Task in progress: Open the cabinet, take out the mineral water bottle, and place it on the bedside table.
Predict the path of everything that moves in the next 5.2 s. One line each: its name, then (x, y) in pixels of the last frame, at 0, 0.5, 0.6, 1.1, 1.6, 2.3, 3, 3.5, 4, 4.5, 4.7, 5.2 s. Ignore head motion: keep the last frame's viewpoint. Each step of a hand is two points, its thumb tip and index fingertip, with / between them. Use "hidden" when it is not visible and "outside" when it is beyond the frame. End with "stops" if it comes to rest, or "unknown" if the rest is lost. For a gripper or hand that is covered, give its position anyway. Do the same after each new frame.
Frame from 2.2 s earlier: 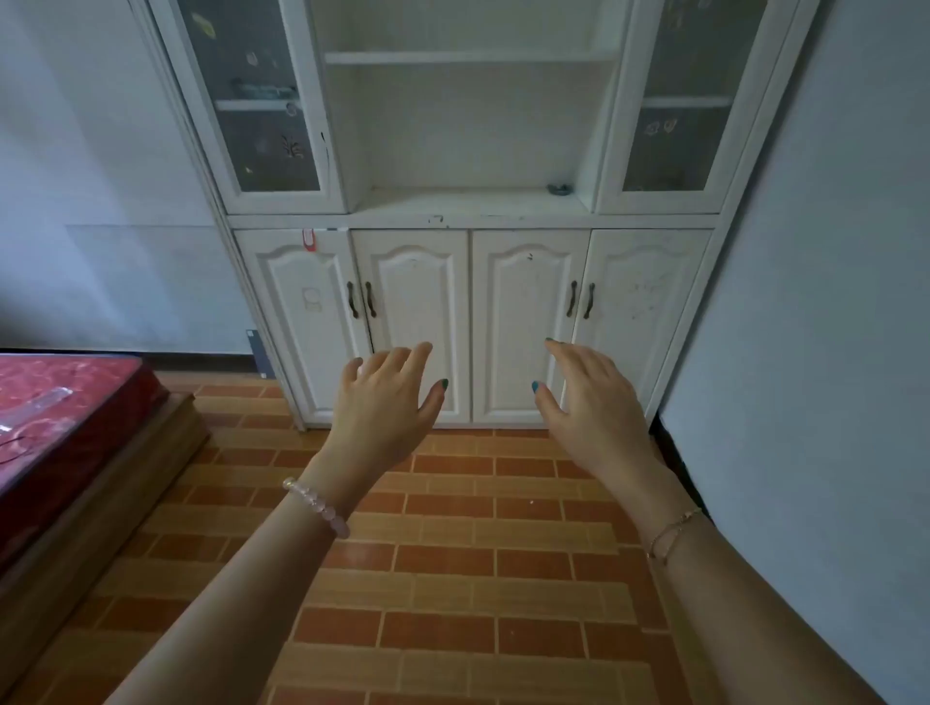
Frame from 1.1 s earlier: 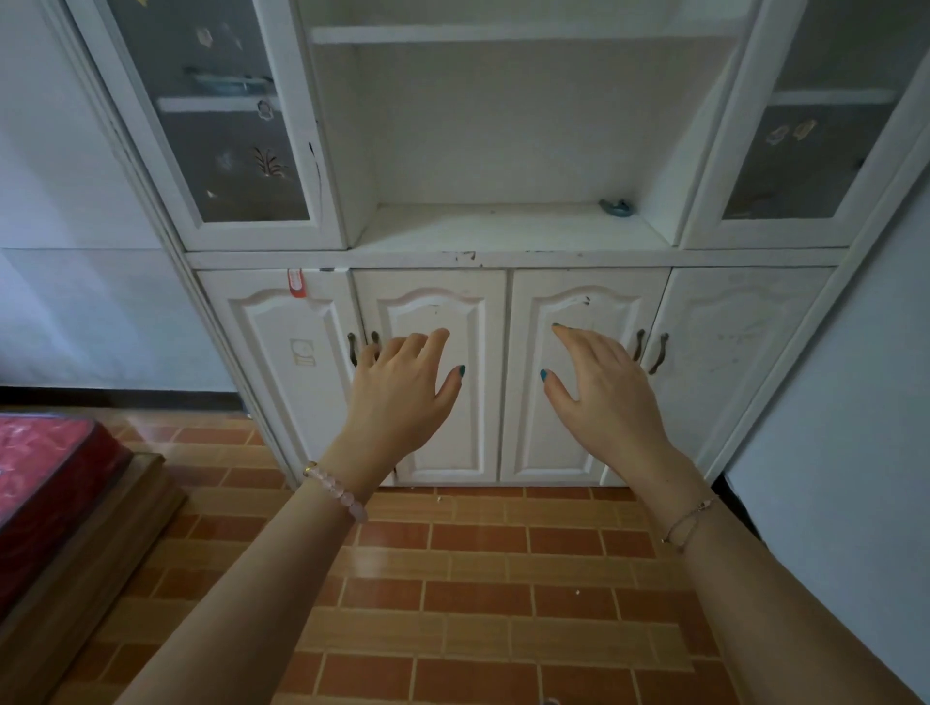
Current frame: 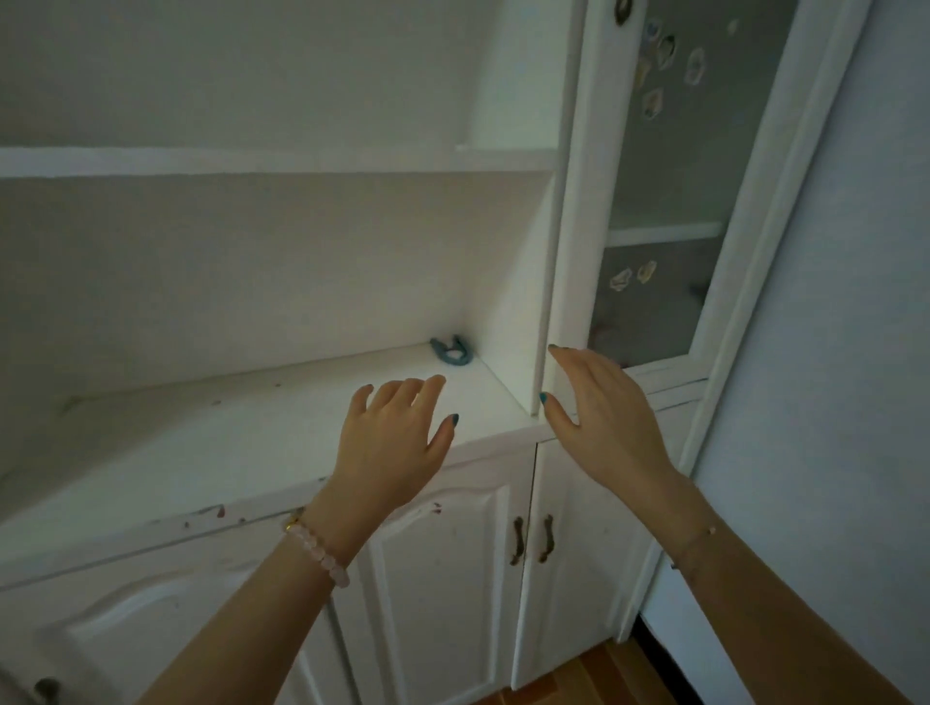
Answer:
white glass-paneled cabinet door: (690, 160) (690, 160) (690, 160) (690, 160) (687, 110) (681, 121) (841, 106) outside outside outside outside outside
left hand: (450, 415)/(432, 394) (503, 292)/(495, 280) (510, 275)/(502, 264) (521, 270)/(520, 261) (513, 287)/(514, 280) (514, 298)/(510, 287) (673, 342)/(662, 338) (714, 360)/(691, 345) (813, 384)/(783, 367) (811, 390)/(781, 374) (802, 393)/(769, 377) (765, 406)/(732, 387)
right hand: (547, 392)/(556, 352) (599, 186)/(599, 144) (611, 141)/(606, 94) (655, 69)/outside outside (658, 3)/(639, 7) (784, 5)/outside outside outside outside outside (919, 322)/(904, 274)

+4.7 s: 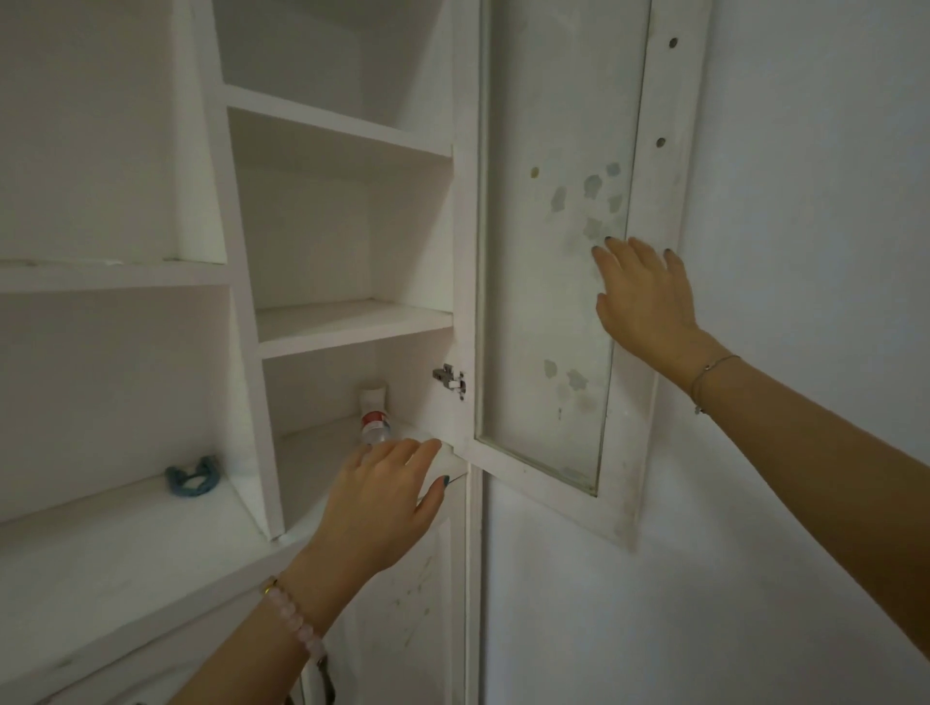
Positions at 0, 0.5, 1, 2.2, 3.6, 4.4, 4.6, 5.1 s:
mineral water bottle with red cap: (376, 429) (376, 429) (376, 429) (374, 432) (422, 440) (416, 470) (418, 485) (371, 619)
left hand: (438, 476)/(427, 463) (409, 497)/(398, 480) (369, 525)/(359, 517) (353, 478)/(345, 480) (413, 487)/(390, 440) (432, 520)/(409, 486) (441, 537)/(410, 502) (442, 680)/(378, 647)
right hand: (616, 296)/(607, 251) (520, 395)/(499, 359) (445, 469)/(431, 437) (356, 466)/(389, 427) (443, 405)/(440, 396) (452, 431)/(439, 422) (457, 444)/(440, 433) (427, 521)/(391, 526)

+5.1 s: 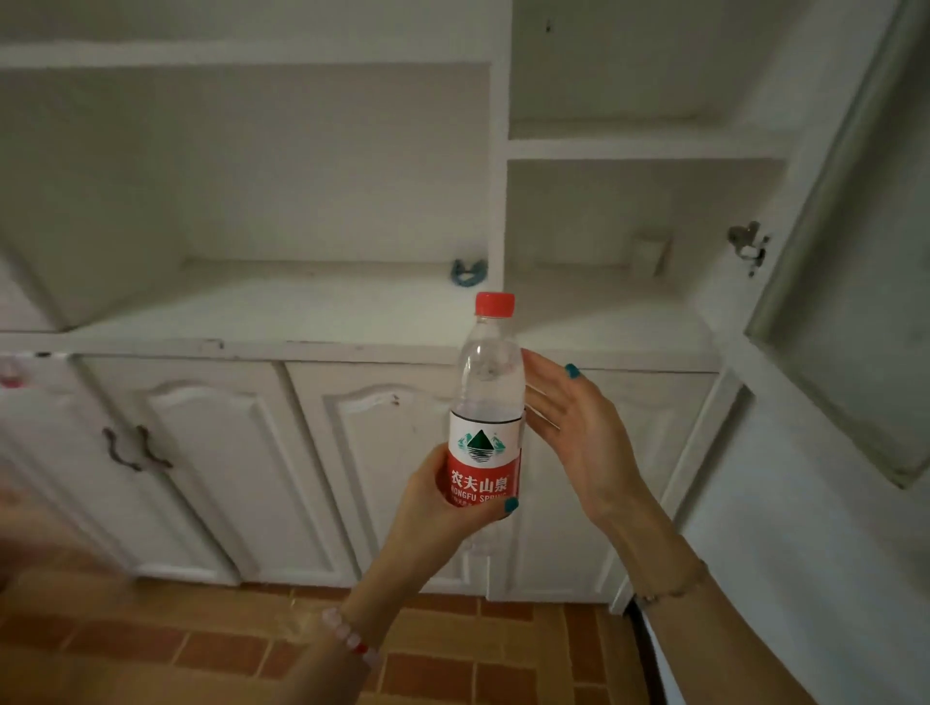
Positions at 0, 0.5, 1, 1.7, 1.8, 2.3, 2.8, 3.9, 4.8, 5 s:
mineral water bottle with red cap: (487, 422) outside hidden hidden hidden hidden hidden hidden hidden hidden
left hand: (517, 504)/(483, 445) outside unknown
right hand: (555, 361)/(519, 348) outside unknown

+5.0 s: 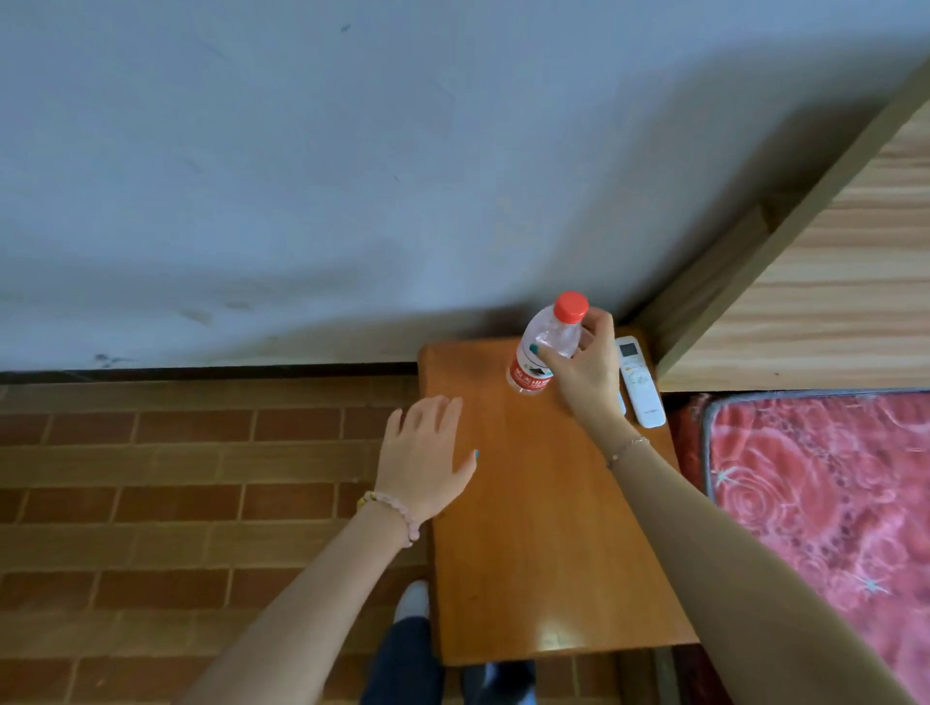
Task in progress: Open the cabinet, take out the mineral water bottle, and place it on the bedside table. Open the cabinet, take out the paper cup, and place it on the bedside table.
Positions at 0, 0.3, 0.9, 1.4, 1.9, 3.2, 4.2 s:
mineral water bottle with red cap: (543, 349) (549, 351) (555, 367) (555, 367) hidden hidden hidden
left hand: (479, 443)/(458, 393) (458, 461)/(435, 425) (486, 458)/(464, 416) (612, 455)/(572, 349) outside/(755, 605) unknown
right hand: (536, 344)/(569, 312) (539, 346)/(570, 319) (553, 363)/(578, 325) (752, 484)/(824, 366) unknown

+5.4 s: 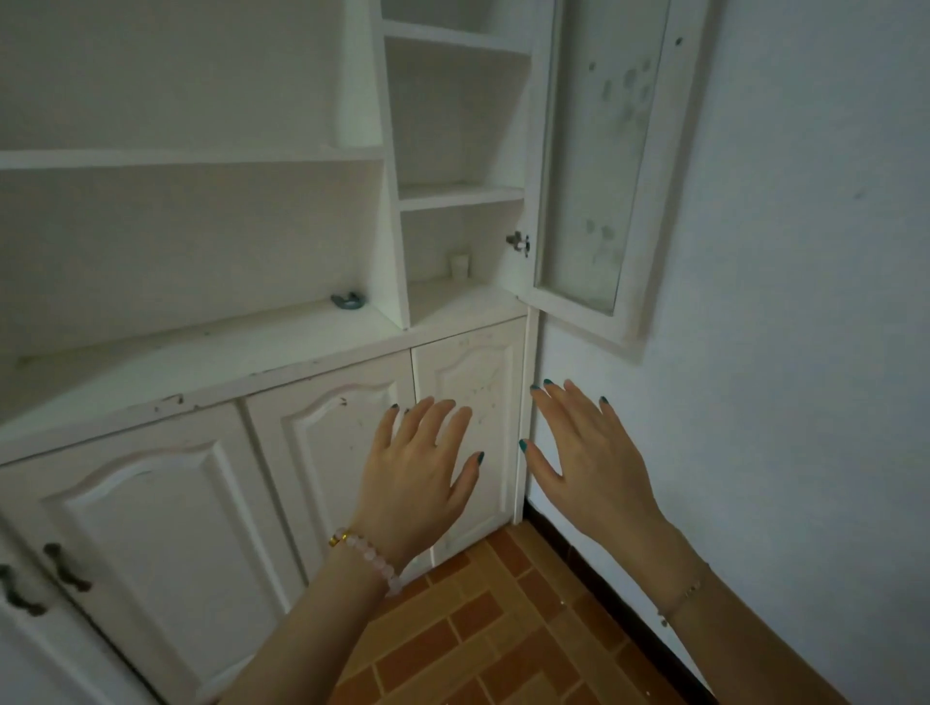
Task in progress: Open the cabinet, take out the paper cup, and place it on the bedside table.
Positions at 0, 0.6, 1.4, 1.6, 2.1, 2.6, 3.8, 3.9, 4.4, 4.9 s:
stack of white paper cups: (459, 266) (459, 266) (459, 266) (459, 266) (459, 266) (456, 266) (480, 279) (480, 283) (474, 312) (469, 323)
left hand: (474, 452)/(460, 422) (466, 348)/(457, 336) (467, 293)/(460, 287) (468, 287)/(459, 283) (461, 284)/(451, 282) (450, 282)/(440, 278) (461, 264)/(465, 264) (459, 263)/(464, 265) (446, 294)/(460, 296) (443, 307)/(457, 307)
right hand: (527, 438)/(538, 399) (502, 351)/(512, 335) (485, 293)/(490, 285) (483, 288)/(486, 281) (461, 275)/(468, 269) (447, 269)/(464, 264) (476, 288)/(482, 276) (476, 292)/(481, 279) (470, 321)/(475, 306) (468, 334)/(469, 316)

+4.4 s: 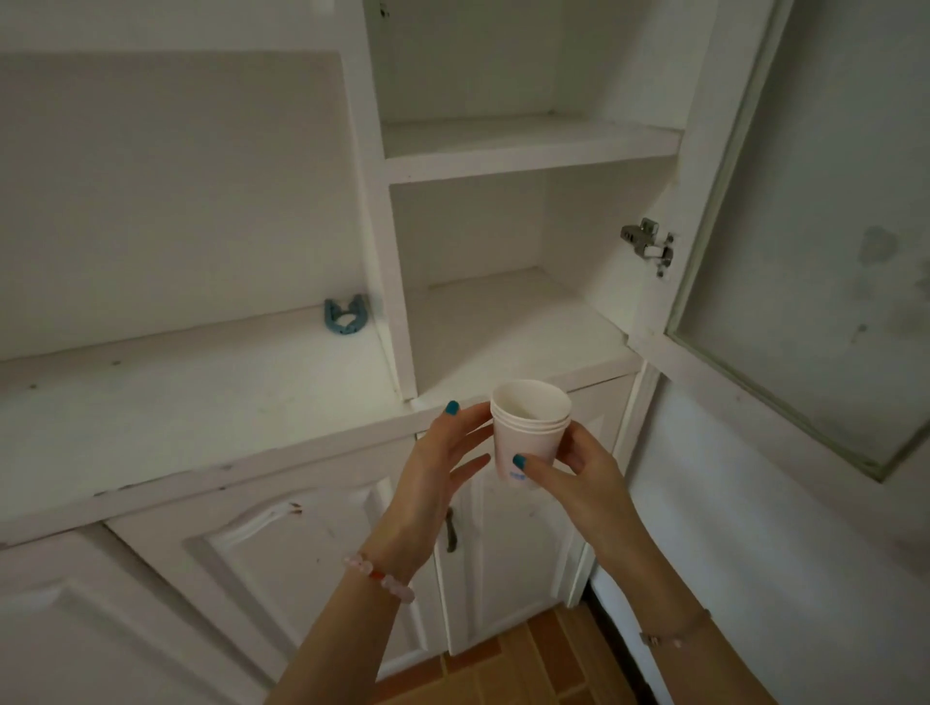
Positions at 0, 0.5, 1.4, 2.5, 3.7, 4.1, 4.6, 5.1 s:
stack of white paper cups: (529, 429) (507, 484) hidden hidden hidden hidden hidden hidden
left hand: (459, 409)/(498, 402) (432, 480)/(475, 466) unknown
right hand: (515, 457)/(534, 413) (496, 530)/(512, 459) unknown

